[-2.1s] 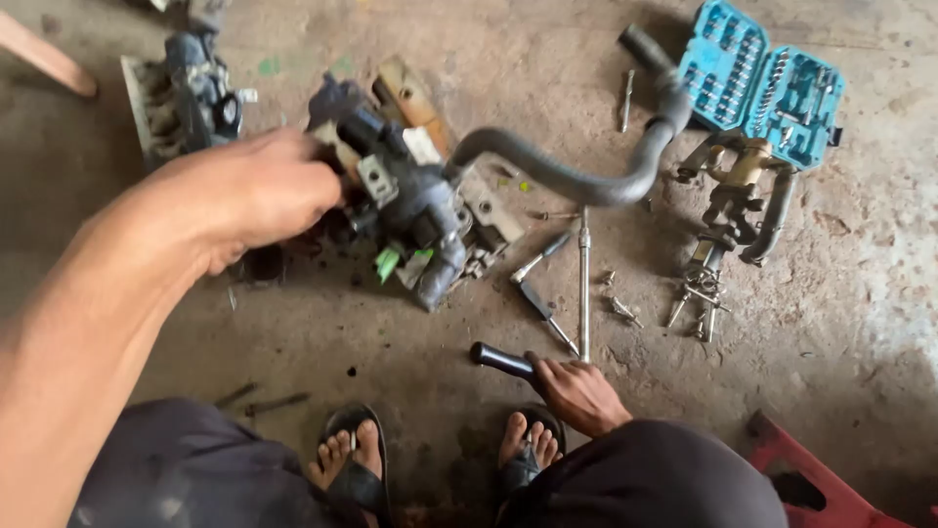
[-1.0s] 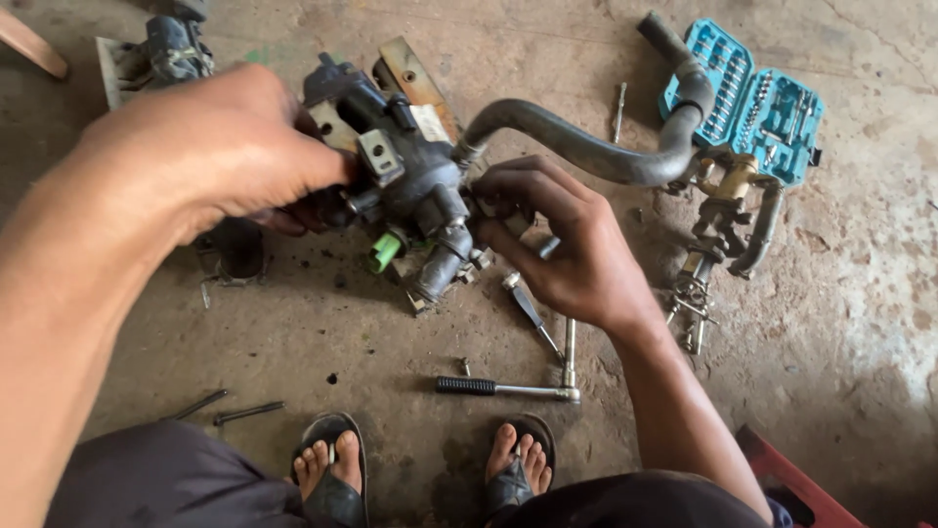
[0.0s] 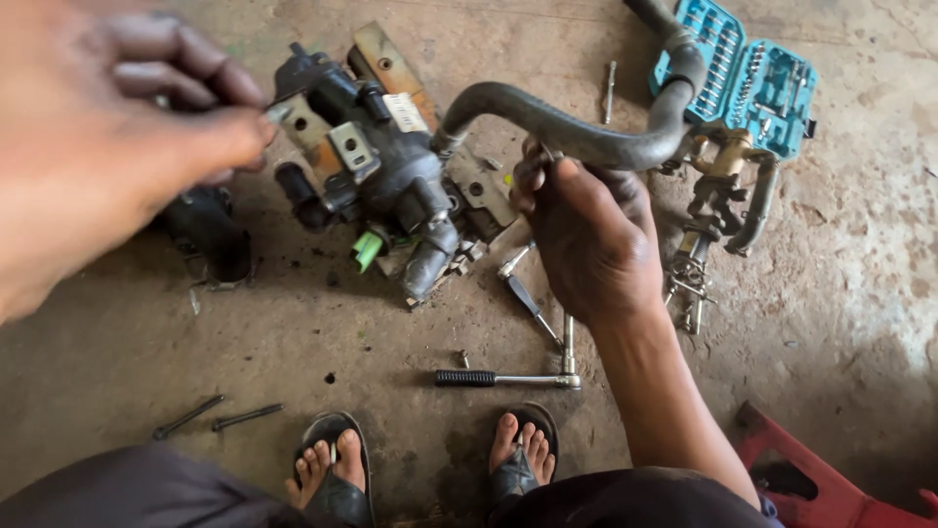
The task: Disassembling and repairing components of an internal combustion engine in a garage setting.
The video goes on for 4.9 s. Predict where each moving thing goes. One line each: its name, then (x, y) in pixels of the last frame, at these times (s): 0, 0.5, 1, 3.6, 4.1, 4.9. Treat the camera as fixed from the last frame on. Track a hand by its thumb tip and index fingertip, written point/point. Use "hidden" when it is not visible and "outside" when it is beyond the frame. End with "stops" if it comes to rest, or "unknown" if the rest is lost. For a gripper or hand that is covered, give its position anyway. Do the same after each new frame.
black thermostat housing with rubber hose: (384, 161) (384, 161) (407, 179) hidden hidden (324, 151)
ratchet wrench with long extension bar: (567, 352) (567, 352) (567, 352) (567, 352) (567, 352) (700, 289)
handful of short steel bolts: (548, 153) (553, 291) (629, 326) (605, 316) stops
left hand: (258, 126)/(252, 102) (558, 310)/(574, 248) (360, 250)/(309, 125) unknown
right hand: (572, 170)/(561, 144) (653, 239)/(593, 236) (633, 321)/(641, 313) (604, 339)/(607, 316) (637, 352)/(638, 343) (649, 388)/(645, 312)

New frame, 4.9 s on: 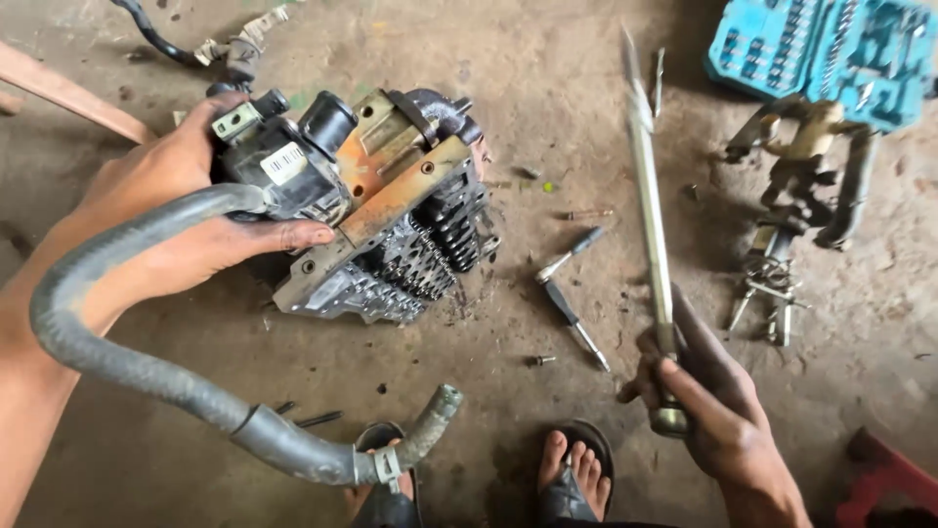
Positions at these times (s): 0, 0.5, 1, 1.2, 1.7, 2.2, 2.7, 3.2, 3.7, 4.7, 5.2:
black thermostat housing with rubber hose: (286, 164) (254, 175) (263, 163) (265, 169) (266, 170) (280, 181) (272, 166) (236, 137) (165, 131) (178, 438) hidden
ratchet wrench with long extension bar: (655, 249) (374, 185) (364, 185) (467, 155) (440, 188) (412, 235) (414, 215) (427, 208) (444, 200) (688, 354) (690, 383)
left hand: (314, 249)/(234, 100) (285, 246)/(234, 154) (290, 241)/(240, 149) (296, 248)/(230, 140) (302, 245)/(214, 112) (310, 245)/(233, 132) (303, 240)/(229, 124) (260, 182)/(263, 164) (85, 131)/(181, 146) (158, 434)/(196, 434) unknown
right hand: (670, 367)/(670, 293) (469, 296)/(429, 203) (459, 308)/(412, 216) (483, 294)/(479, 212) (495, 318)/(491, 235) (468, 346)/(453, 272) (466, 342)/(458, 268) (477, 341)/(469, 269) (483, 339)/(481, 275) (596, 341)/(604, 335) (674, 460)/(689, 415)

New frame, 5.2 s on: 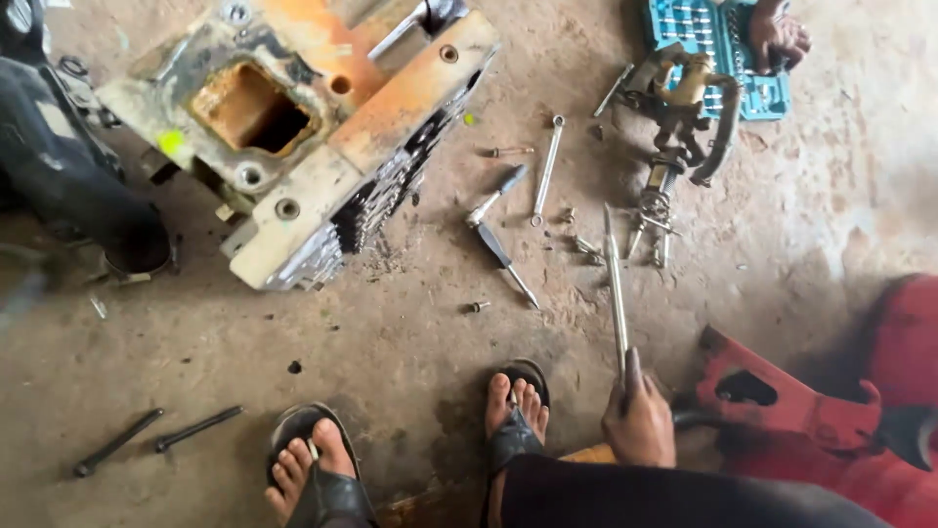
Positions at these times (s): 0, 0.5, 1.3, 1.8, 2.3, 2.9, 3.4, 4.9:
cylinder head with exhaust manifold: (315, 132) (315, 132) (250, 113) (275, 116) (229, 122) (245, 100) (275, 81) (378, 86)
silver offset ring spanner: (548, 169) (548, 169) (563, 169) (556, 204) (559, 252) (556, 192) (573, 167) (729, 38)
right hand: (616, 384)/(632, 345) (614, 249)/(617, 241) (582, 205)/(566, 203) (575, 229)/(561, 217) (579, 243)/(563, 230) (595, 211)/(572, 189) (633, 190)/(596, 170) outside

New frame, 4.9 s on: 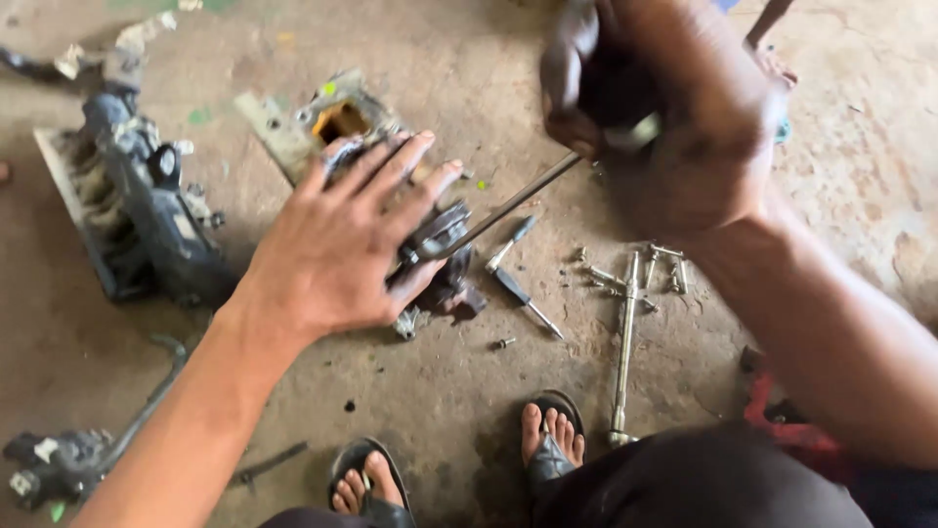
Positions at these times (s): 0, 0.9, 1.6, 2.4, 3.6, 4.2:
cylinder head with exhaust manifold: (366, 198) (396, 199) (384, 182) (358, 194) (358, 212) (376, 179)
silver offset ring spanner: (531, 191) (398, 324) (370, 272) (566, 201) hidden (539, 257)
left hand: (444, 267)/(437, 156) (438, 267)/(472, 186) (435, 303)/(490, 196) (487, 261)/(462, 191) (505, 245)/(492, 197) (459, 264)/(474, 175)
right hand: (635, 9)/(577, 94) (867, 90)/(764, 78) (530, 243)/(522, 242) (597, 175)/(562, 197) (575, 87)/(557, 51) (522, 273)/(537, 229)

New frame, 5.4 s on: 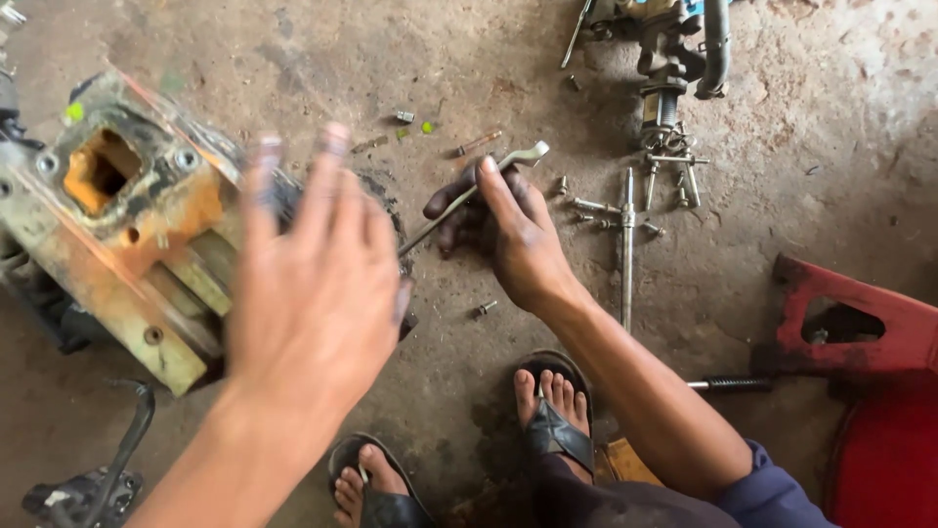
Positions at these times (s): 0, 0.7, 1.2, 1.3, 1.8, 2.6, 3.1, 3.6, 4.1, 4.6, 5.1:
cylinder head with exhaust manifold: (169, 235) (203, 253) (196, 258) (191, 235) (252, 224) (280, 246) stops
silver offset ring spanner: (466, 199) (470, 211) (450, 211) (466, 188) (484, 208) (456, 213) (458, 222) (449, 272) (495, 187) (459, 222) (454, 219)
left hand: (398, 275)/(353, 190) (375, 274)/(358, 277) (394, 264)/(385, 265) (383, 260)/(379, 250) (392, 313)/(385, 200) (355, 360)/(408, 297) (364, 331)/(394, 265) (364, 309)/(387, 266) (377, 310)/(425, 271) (385, 305)/(401, 269) (379, 297)/(406, 253)
right hand: (493, 165)/(465, 188) (559, 190)/(518, 189) (506, 161)/(426, 166) (442, 213)/(430, 199) (512, 174)/(502, 198) (484, 176)/(463, 202) (562, 144)/(501, 164) (476, 171)/(428, 179) (489, 173)/(485, 195) (487, 178)/(466, 205) (483, 182)/(464, 203)

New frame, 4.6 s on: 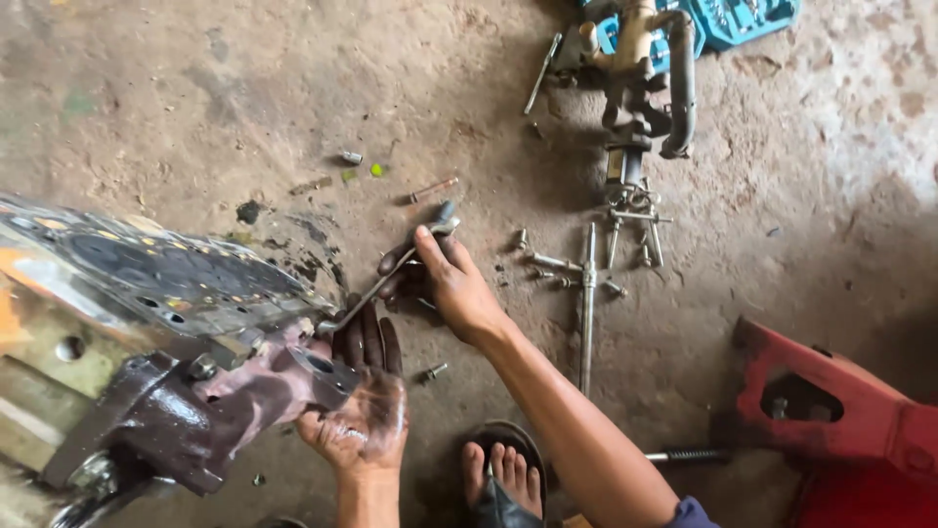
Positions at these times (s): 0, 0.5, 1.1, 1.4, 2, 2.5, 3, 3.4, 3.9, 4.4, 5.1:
silver offset ring spanner: (388, 274) (384, 269) (383, 279) (341, 310) (363, 306) (385, 285) (374, 296) (361, 302) (385, 346) (390, 332) (335, 384)
left hand: (294, 372)/(318, 326) (286, 364)/(326, 307) (271, 393)/(329, 308) (279, 379)/(310, 317) (294, 381)/(343, 325) (326, 351)/(373, 319) (327, 329)/(357, 298) (324, 339)/(353, 305) (337, 354)/(357, 337) (347, 349)/(375, 325) (351, 359)/(360, 335)
right hand: (422, 225)/(399, 254) (419, 228)/(398, 249) (442, 205)/(430, 204) (345, 250)/(312, 236) (350, 315)/(364, 283) (396, 265)/(404, 254) (387, 287)/(388, 268) (400, 311)/(374, 252) (441, 183)/(437, 173) (496, 119)/(470, 110) (310, 293)/(298, 256)

